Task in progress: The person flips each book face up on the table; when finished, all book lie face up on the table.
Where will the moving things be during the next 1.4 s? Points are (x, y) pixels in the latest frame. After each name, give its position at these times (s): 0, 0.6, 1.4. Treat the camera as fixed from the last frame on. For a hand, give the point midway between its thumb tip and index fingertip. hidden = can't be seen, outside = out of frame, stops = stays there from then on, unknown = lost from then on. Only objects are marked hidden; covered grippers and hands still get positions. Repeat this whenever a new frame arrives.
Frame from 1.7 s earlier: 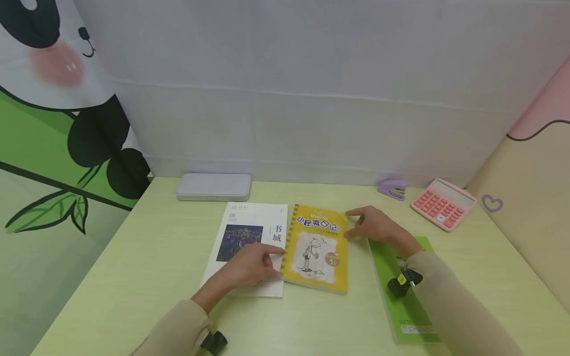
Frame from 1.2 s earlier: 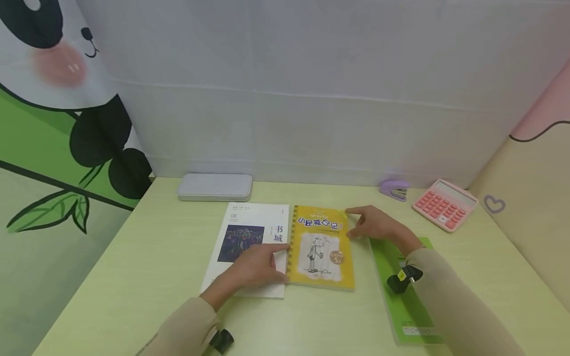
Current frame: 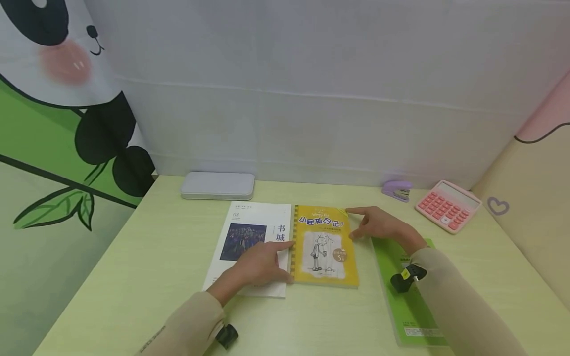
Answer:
right hand: (339, 222) (342, 222) (368, 218)

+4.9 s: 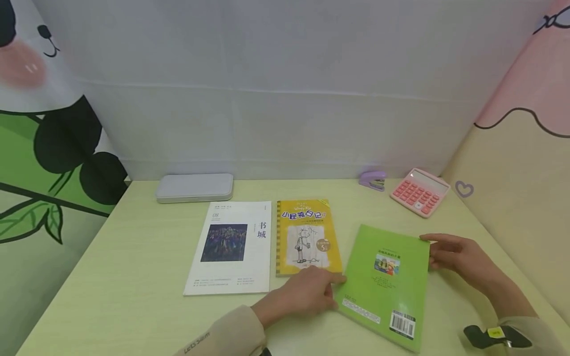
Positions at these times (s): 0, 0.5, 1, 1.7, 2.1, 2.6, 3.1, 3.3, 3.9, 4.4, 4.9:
green storybook: (385, 283) (385, 282) (387, 283) (387, 274) (388, 264) (382, 245) (371, 237) (366, 237) (359, 244) (356, 251) (354, 254)
left hand: (334, 293) (335, 295) (336, 300) (334, 301) (332, 290) (327, 273) (314, 256) (310, 244) (305, 240) (303, 246) (301, 249)
right hand: (414, 246) (414, 249) (420, 250) (422, 246) (424, 240) (424, 225) (418, 219) (413, 219) (398, 225) (393, 229) (390, 233)

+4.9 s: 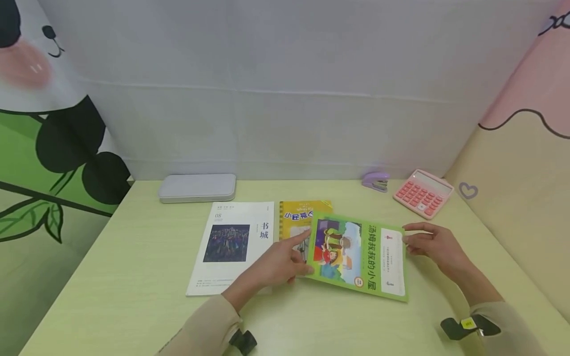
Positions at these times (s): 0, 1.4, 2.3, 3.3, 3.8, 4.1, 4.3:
left hand: (304, 250) (300, 255) (305, 222) (307, 223) (304, 229) (303, 231) (301, 234)
right hand: (394, 234) (391, 246) (396, 273) (394, 282) (398, 274) (399, 269) (400, 266)

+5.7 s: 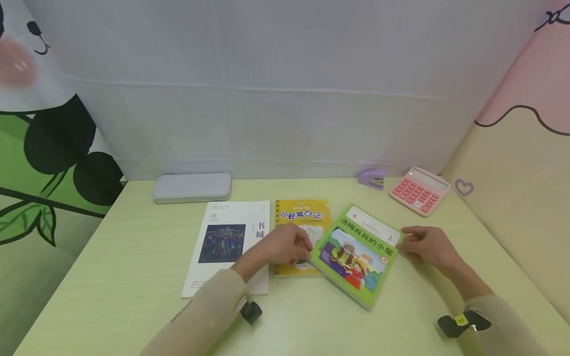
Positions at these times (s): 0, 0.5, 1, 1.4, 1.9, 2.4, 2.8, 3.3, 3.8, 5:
green storybook: (357, 254) (359, 252) (361, 249) (366, 246) (369, 242) (371, 242) (372, 241) stops
left hand: (302, 255) (309, 259) (316, 258) (324, 255) (330, 252) (337, 254) (336, 256) (339, 260) stops

